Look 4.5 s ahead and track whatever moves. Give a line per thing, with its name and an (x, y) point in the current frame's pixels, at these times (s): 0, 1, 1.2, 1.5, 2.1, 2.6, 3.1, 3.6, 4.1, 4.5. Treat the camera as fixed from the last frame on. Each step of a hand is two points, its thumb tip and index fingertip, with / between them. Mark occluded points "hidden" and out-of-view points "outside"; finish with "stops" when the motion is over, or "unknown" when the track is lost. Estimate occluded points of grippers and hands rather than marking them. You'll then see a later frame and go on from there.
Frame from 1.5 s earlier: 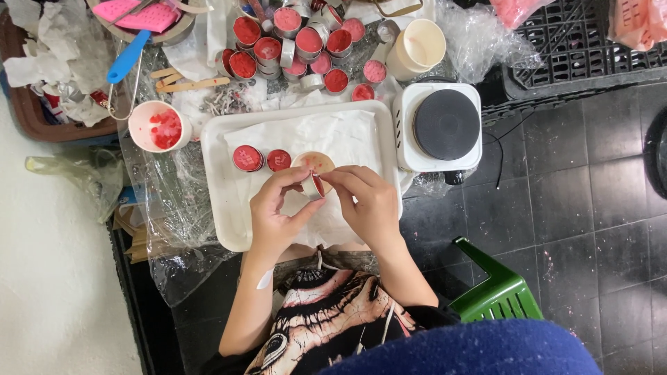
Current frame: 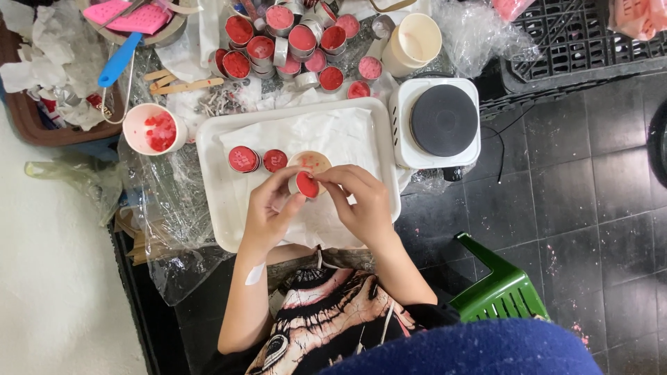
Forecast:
small metal tin of red wax: (305, 184) (301, 182) (301, 185) (288, 181) (276, 188) (272, 184) (268, 190) (293, 181) (295, 186) (299, 192)
thin wooden stick: (316, 178) (311, 174) (316, 170) (324, 165) (316, 168) (320, 172) (314, 170) (312, 176) (303, 175) (306, 180)
left hand: (304, 195)/(305, 171) (306, 196)/(297, 166) (299, 194)/(300, 173) (279, 180)/(291, 171) (253, 175)/(283, 171) (245, 170)/(286, 172) (249, 166)/(286, 191) (271, 174)/(301, 167) (279, 178)/(302, 175) (279, 176)/(309, 183)
right hand: (327, 184)/(320, 174) (322, 179)/(314, 170) (321, 180)/(313, 171) (343, 183)/(315, 166) (330, 185)/(310, 161) (331, 183)/(310, 156) (330, 188)/(310, 171) (324, 183)/(319, 173) (323, 183)/(312, 174) (323, 185)/(313, 176)

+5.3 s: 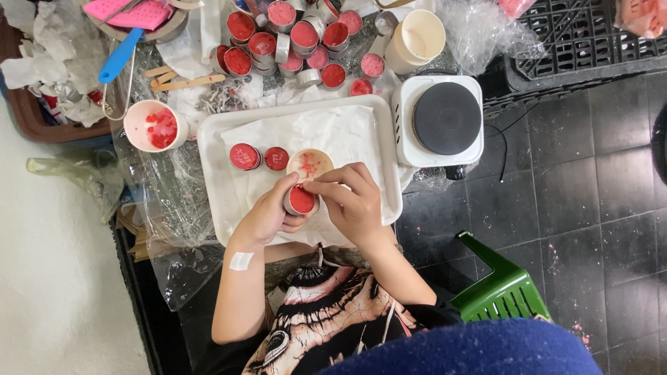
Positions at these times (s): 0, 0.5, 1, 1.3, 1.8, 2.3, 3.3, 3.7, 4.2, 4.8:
small metal tin of red wax: (301, 200) (289, 189) (296, 190) (299, 192) (297, 190) (300, 192) (301, 179) (299, 177) (303, 176) (305, 180)
thin wooden stick: hidden hidden (305, 180) (307, 176) (309, 173) (311, 171) (327, 170) (311, 175) (316, 180) hidden
left hand: (293, 173)/(304, 209) (273, 168)/(291, 197) (278, 173)/(306, 186) (286, 173)/(300, 201) (285, 178)/(305, 187) (287, 176)/(311, 189) (310, 194)/(296, 162) (313, 191)/(297, 156) (309, 184)/(298, 166) (312, 190)/(297, 169)
right hand: (323, 190)/(309, 183) (340, 181)/(319, 168) (320, 189)/(309, 180) (319, 184)/(314, 174) (332, 182)/(316, 161) (324, 178)/(319, 168) (331, 173)/(326, 165) (328, 184)/(319, 176) (326, 188)/(317, 177) (330, 183)/(318, 174)

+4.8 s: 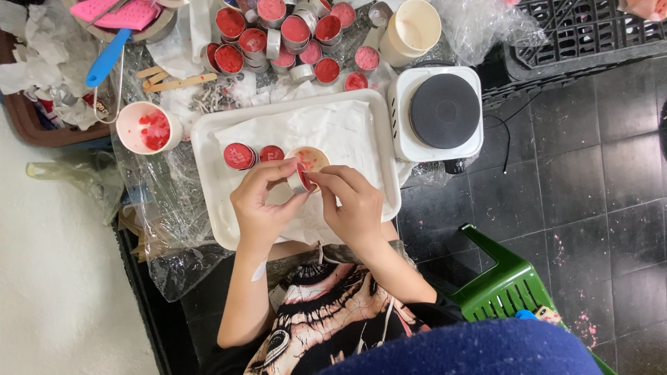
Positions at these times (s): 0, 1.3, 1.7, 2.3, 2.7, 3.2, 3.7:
small metal tin of red wax: (300, 178) (281, 178) (280, 179) (286, 185) (296, 186) (289, 190) (299, 189)
thin wooden stick: hidden hidden (294, 165) (300, 180) (302, 173) stops
left hand: (308, 189)/(292, 168) (290, 191)/(281, 166) (279, 195)/(271, 157) (264, 178)/(293, 173) (281, 175)/(306, 175) (266, 172)/(299, 186) (281, 174)/(307, 178)
right hand: (326, 181)/(312, 172) (329, 183)/(306, 159) (332, 188)/(305, 164) (316, 185)/(307, 177) stops

